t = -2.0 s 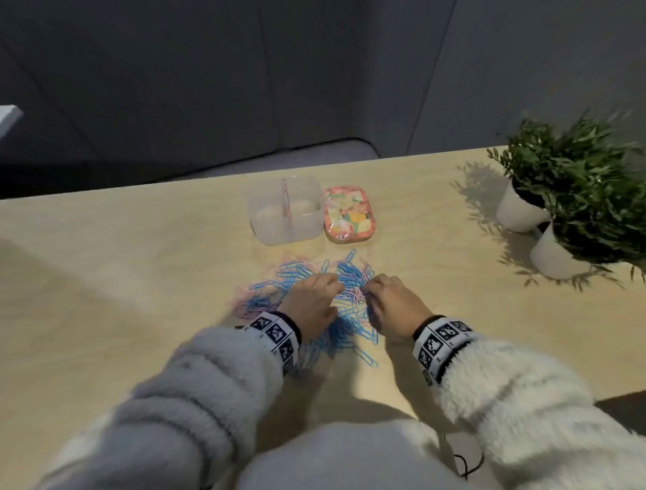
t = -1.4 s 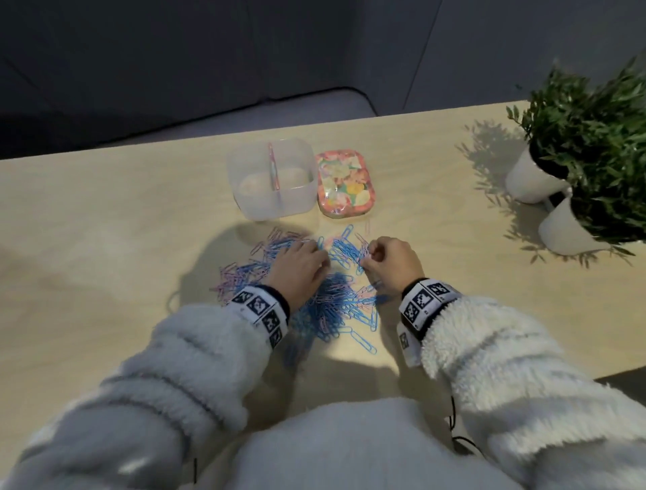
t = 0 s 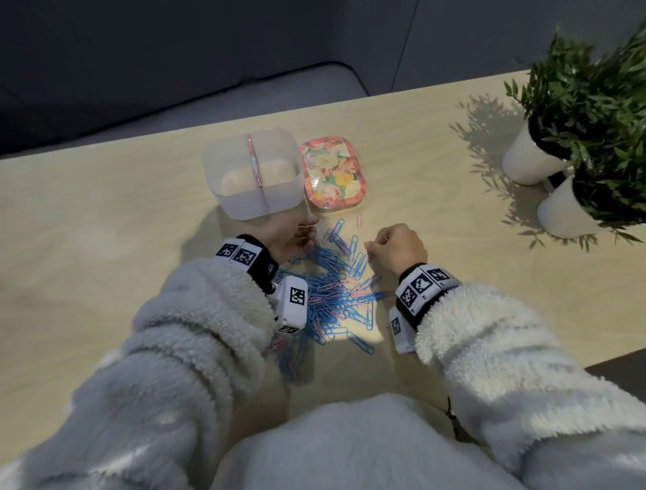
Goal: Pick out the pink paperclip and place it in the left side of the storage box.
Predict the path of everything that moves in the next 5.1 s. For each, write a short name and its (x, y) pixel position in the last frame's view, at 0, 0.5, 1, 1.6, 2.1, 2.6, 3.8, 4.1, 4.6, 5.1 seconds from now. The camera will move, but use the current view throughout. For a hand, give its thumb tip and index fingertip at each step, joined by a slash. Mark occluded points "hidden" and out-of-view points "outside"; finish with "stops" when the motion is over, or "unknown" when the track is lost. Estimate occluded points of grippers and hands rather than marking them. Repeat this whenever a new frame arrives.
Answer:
pink paperclip: (358, 221) (358, 221) (354, 225) (386, 232) hidden hidden hidden hidden hidden hidden
pink paperclip: hidden hidden hidden hidden hidden hidden hidden (393, 293) (397, 291) (407, 284)
left hand: (314, 221)/(316, 224) (334, 210)/(326, 222) (304, 220)/(301, 224) (319, 231)/(315, 228) (308, 244)/(305, 234) (285, 263)/(284, 243) (343, 307)/(351, 300) (344, 298)/(341, 292) (342, 276)/(343, 275) (358, 296)/(349, 293)
right hand: (368, 244)/(375, 249) (374, 218)/(373, 226) (357, 228)/(360, 232) (376, 236)/(372, 237) (343, 245)/(346, 253) (244, 160)/(239, 162) (388, 330)/(393, 323) (400, 314)/(410, 311) (394, 297)/(389, 290) (412, 284)/(405, 284)

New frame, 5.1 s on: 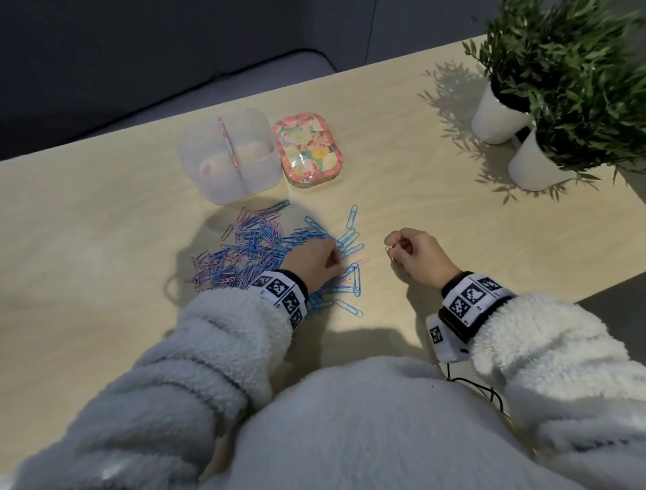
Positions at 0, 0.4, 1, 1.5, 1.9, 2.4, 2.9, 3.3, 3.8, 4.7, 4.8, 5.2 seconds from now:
pink paperclip: (389, 249) (362, 256) hidden hidden hidden hidden hidden hidden hidden hidden hidden hidden
pink paperclip: hidden hidden hidden (306, 222) hidden hidden hidden hidden (290, 212) (198, 159) hidden hidden
left hand: (342, 264)/(334, 263) (341, 259)/(338, 257) (346, 266)/(344, 263) (309, 213)/(315, 213) (325, 242)/(316, 245) (319, 239)/(315, 238) (322, 234)/(319, 235) (274, 205)/(283, 208) (300, 224)/(293, 221) (197, 153)/(192, 153) (206, 149)/(203, 149) (234, 180)/(239, 179)
right hand: (394, 248)/(387, 249) (363, 260)/(361, 259) (408, 237)/(408, 245) (383, 246)/(380, 241) (339, 240)/(344, 232) (348, 242)/(347, 241) (356, 226)/(357, 228) (338, 229)/(337, 234) (342, 194)/(338, 190) (230, 137)/(226, 150) (273, 148)/(256, 156) (335, 234)/(329, 238)

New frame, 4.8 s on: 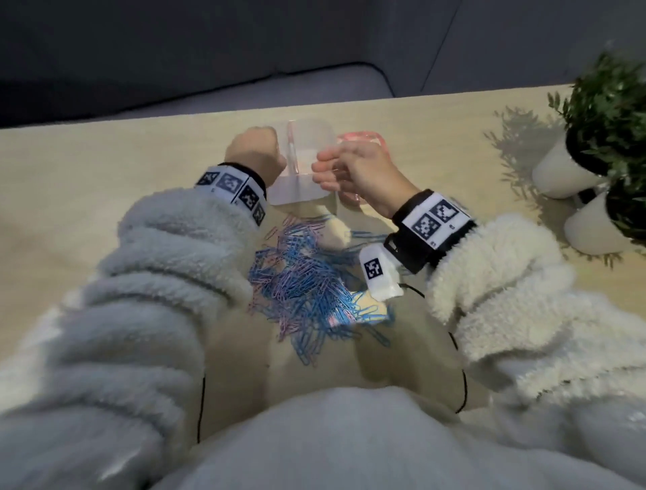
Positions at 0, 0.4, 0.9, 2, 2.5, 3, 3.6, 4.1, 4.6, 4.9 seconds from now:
left hand: (273, 151)/(268, 150) (294, 186)/(298, 186) (320, 274)/(319, 271) (260, 221)/(270, 220) (290, 212)/(281, 212) (289, 221)/(281, 225) (267, 213)/(272, 215) (291, 231)/(284, 231) (273, 196)/(270, 201) (267, 148)/(267, 149)
right hand: (341, 164)/(322, 168) (377, 258)/(372, 261) (376, 248)/(376, 256) (317, 232)/(320, 231) (347, 221)/(338, 221) (314, 242)/(318, 240) (335, 216)/(324, 212) (309, 231)/(309, 227) (309, 224)/(305, 222) (315, 231)/(316, 231)

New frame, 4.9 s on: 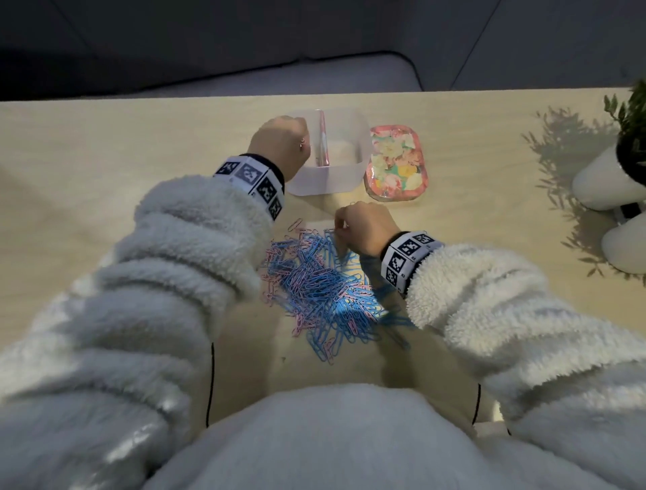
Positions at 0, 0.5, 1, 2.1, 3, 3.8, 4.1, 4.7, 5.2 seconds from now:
left hand: (299, 137)/(297, 138) (286, 188)/(286, 188) (304, 231)/(300, 220) (276, 214)/(276, 211) (241, 224)/(250, 225) (257, 260)/(247, 249) (259, 258)/(252, 258) (266, 205)/(262, 206) (307, 151)/(307, 144)
right hand: (339, 226)/(340, 226) (321, 150)/(325, 155) (308, 161)/(295, 158) (328, 230)/(325, 233) (298, 232)/(296, 228) (262, 260)/(268, 240) (266, 253)/(269, 246) (298, 144)/(303, 150) (340, 140)/(321, 140)

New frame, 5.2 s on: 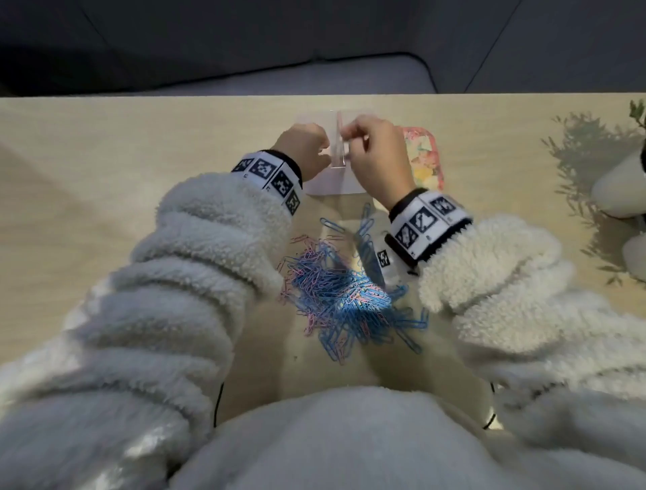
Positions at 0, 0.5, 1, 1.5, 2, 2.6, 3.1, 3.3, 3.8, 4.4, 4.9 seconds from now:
bunch of pink paperclips: hidden hidden (284, 263) (284, 263) (287, 257) (290, 252) (292, 245) (294, 242) (314, 212) (317, 159) hidden
left hand: (324, 151)/(324, 144) (289, 284)/(275, 257) (282, 276)/(274, 256) (295, 275)/(277, 239) (311, 258)/(307, 253) (286, 259)/(280, 236) (291, 254)/(291, 232) (291, 248)/(291, 235) (283, 240)/(281, 236) (297, 184)/(293, 183) (316, 143)/(315, 141)
right hand: (358, 140)/(339, 140) (334, 278)/(328, 279) (308, 249)/(306, 239) (324, 261)/(329, 257) (341, 241)/(339, 238) (312, 251)/(306, 244) (297, 252)/(296, 238) (302, 242)/(299, 241) (309, 208)/(307, 208) (339, 138)/(325, 145) (324, 227)/(313, 211)

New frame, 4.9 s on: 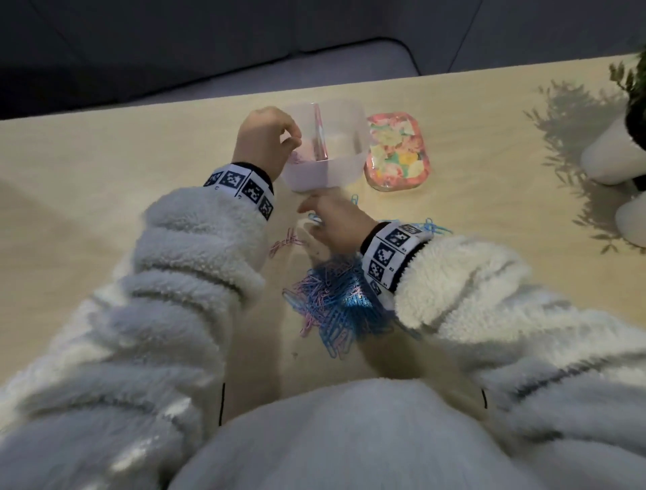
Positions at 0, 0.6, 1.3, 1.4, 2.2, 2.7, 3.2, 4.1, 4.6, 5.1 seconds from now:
small bunch of pink paperclips: (288, 242) (303, 250) (298, 153) (311, 144) hidden hidden hidden hidden hidden hidden
left hand: (295, 138)/(294, 137) (282, 245)/(279, 239) (273, 239)/(274, 239) (274, 232)/(276, 228) (322, 231)/(322, 228) (331, 262)/(328, 260) (332, 248)/(315, 244) (306, 258)/(315, 261) (329, 267)/(324, 263) (363, 258)/(354, 258)
right hand: (312, 223)/(301, 208) (302, 244)/(298, 239) (308, 138)/(303, 140) (305, 125)/(302, 127) (354, 254)/(350, 252) (352, 257)/(352, 255) (359, 252)/(357, 250) (364, 250)/(374, 260) (371, 260)/(375, 264) (441, 259)/(432, 259)

